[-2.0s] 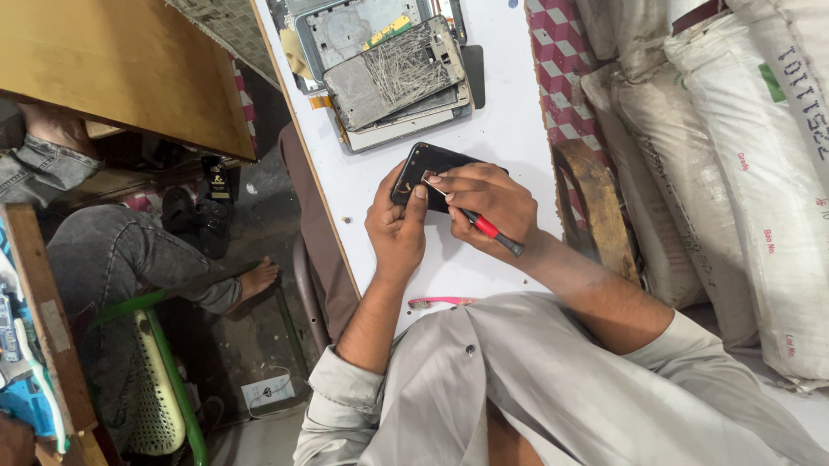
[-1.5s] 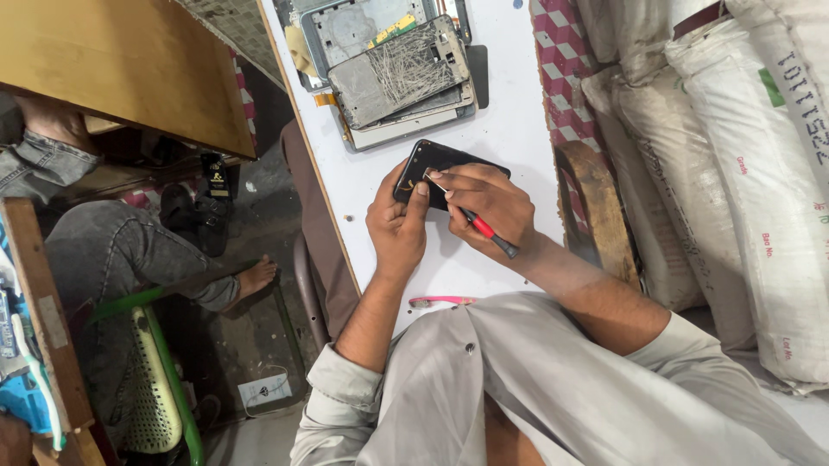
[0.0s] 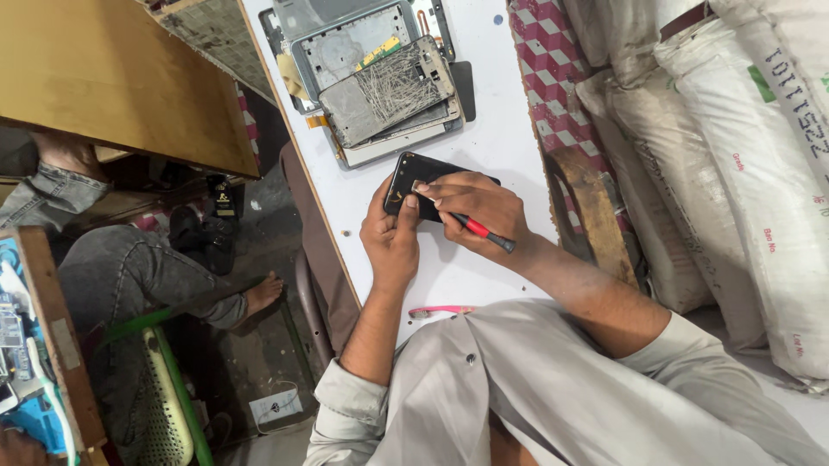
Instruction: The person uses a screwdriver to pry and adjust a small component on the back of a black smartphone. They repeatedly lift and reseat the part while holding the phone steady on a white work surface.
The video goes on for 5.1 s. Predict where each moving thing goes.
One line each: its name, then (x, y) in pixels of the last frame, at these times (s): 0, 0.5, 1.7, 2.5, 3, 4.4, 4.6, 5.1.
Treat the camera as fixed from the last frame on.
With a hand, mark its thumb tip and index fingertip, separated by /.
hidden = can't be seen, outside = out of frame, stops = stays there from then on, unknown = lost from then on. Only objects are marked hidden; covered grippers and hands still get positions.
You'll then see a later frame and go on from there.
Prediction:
black smartphone: (440, 192) (439, 192) (440, 195) (439, 194) (439, 196) (437, 209) stops
right hand: (443, 211)/(442, 203) (443, 210)/(443, 202) (444, 209)/(446, 201) (444, 211)/(441, 202) (443, 214)/(441, 205) (437, 231)/(435, 219) (440, 226)/(437, 214) (441, 225)/(436, 216)

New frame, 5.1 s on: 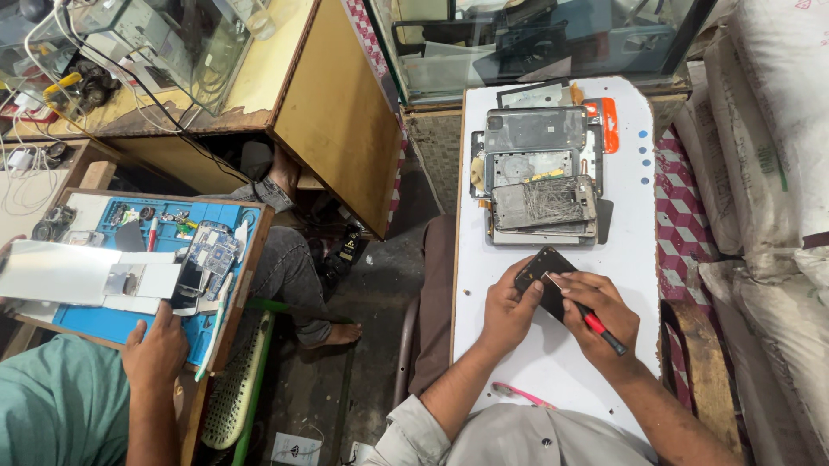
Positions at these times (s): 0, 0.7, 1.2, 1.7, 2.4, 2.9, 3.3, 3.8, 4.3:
black smartphone: (557, 290) (557, 290) (559, 291) (565, 313) (566, 330) (563, 324) (561, 319) (570, 311) (566, 305)
red and black screwdriver: (591, 320) (589, 321) (599, 319) (584, 324) (586, 322) (683, 282) (668, 271) (688, 279) (580, 318)
left hand: (539, 284)/(539, 259) (540, 284)/(540, 260) (540, 283)/(541, 259) (549, 290)/(554, 264) (550, 294)/(557, 260) (546, 288)/(550, 255) stops
right hand: (564, 300)/(565, 290) (563, 300)/(565, 290) (561, 312)/(575, 274) (562, 305)/(558, 293) (577, 309)/(563, 299) (663, 268)/(663, 256) (651, 255)/(664, 239) (663, 262)/(672, 254) (567, 311)/(559, 299)

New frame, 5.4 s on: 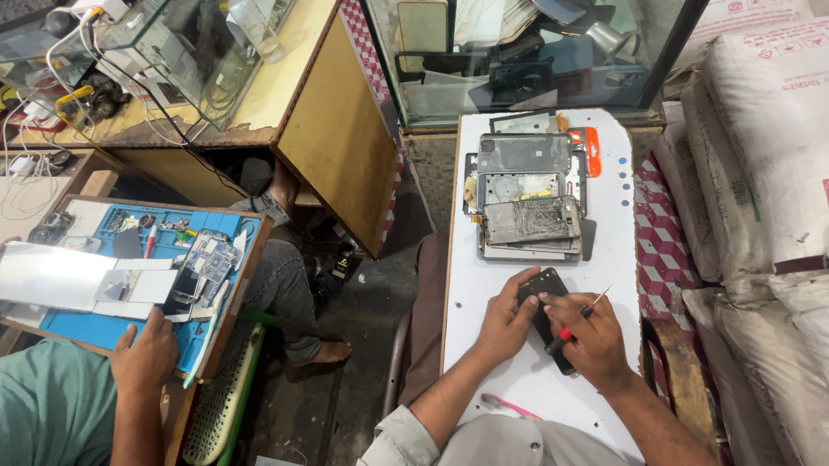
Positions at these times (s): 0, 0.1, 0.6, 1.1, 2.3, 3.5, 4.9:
black smartphone: (557, 320) (556, 319) (553, 319) (551, 318) (557, 325) (559, 327) (537, 286)
red and black screwdriver: (570, 330) (570, 331) (573, 331) (571, 329) (585, 322) (591, 318) (651, 316)
left hand: (533, 297)/(536, 269) (533, 297)/(535, 269) (533, 299)/(533, 270) (535, 296)/(532, 270) (541, 302)/(536, 272) (537, 307)/(537, 273) (503, 281)/(510, 269)
right hand: (554, 323)/(550, 307) (552, 323)/(547, 308) (554, 322)/(551, 306) (553, 326)/(550, 306) (560, 312)/(556, 301) (564, 312)/(560, 303) (670, 312)/(628, 283)

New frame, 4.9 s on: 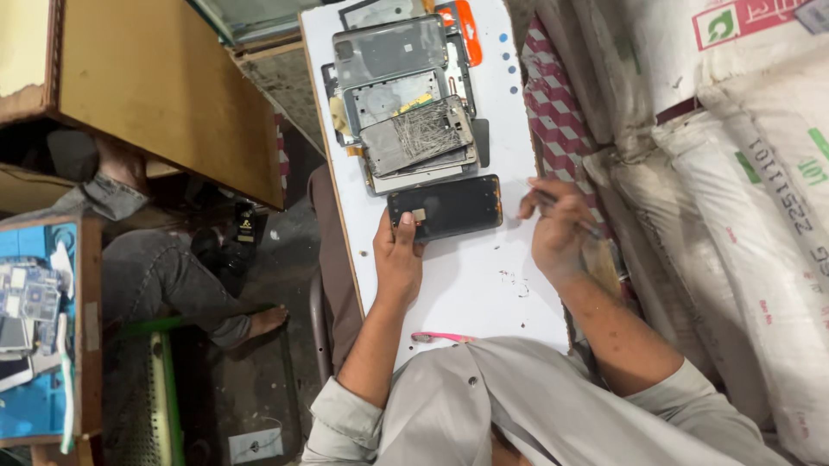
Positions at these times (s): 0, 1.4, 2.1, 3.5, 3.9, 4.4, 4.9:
black smartphone: (446, 208) (465, 232) (469, 238) stops
red and black screwdriver: (560, 211) (488, 246) (497, 242) (502, 235) (500, 237) (501, 234) (506, 236)
left hand: (408, 213)/(415, 196) (440, 227)/(430, 186) (440, 223)/(436, 190) (439, 226)/(430, 191) (439, 228)/(433, 194) (441, 229)/(437, 196) (431, 226)/(418, 206)
right hand: (576, 203)/(534, 182) (466, 239)/(465, 224) (475, 237)/(470, 223) (482, 233)/(474, 220) (476, 233)/(467, 222) (476, 234)/(465, 219) (481, 234)/(475, 214)

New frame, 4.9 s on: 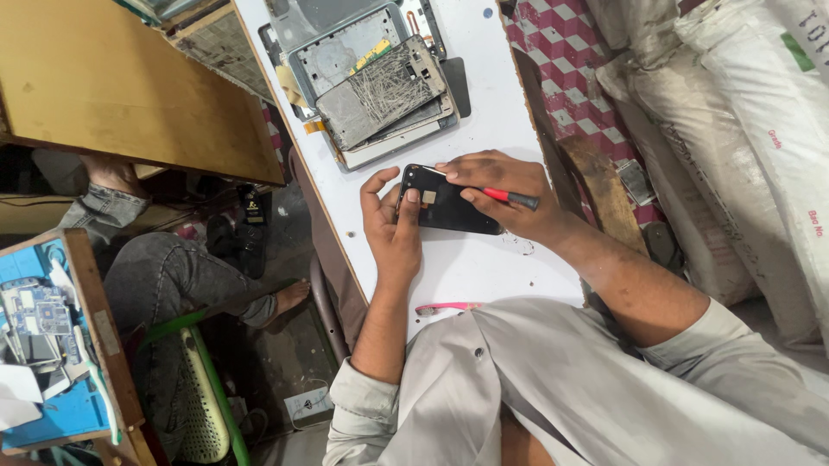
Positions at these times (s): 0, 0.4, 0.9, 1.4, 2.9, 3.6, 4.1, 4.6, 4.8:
black smartphone: (453, 202) (447, 214) (435, 226) (448, 232) (453, 225) stops
red and black screwdriver: (491, 193) (486, 199) (476, 218) (491, 195) stops
left hand: (412, 193)/(397, 172) (391, 202)/(392, 177) (404, 197)/(407, 164) (423, 199)/(425, 171) (423, 196)/(419, 174) (425, 198)/(421, 175) (429, 200)/(423, 182) (423, 195)/(416, 185) (424, 195)/(417, 184)
right hand: (463, 195)/(451, 175) (465, 198)/(453, 179) (452, 206)/(441, 193) (466, 190)/(458, 163) (458, 193)/(451, 173) (459, 194)/(450, 175) (458, 195)/(447, 178) (461, 196)/(450, 186) (461, 195)/(450, 185)

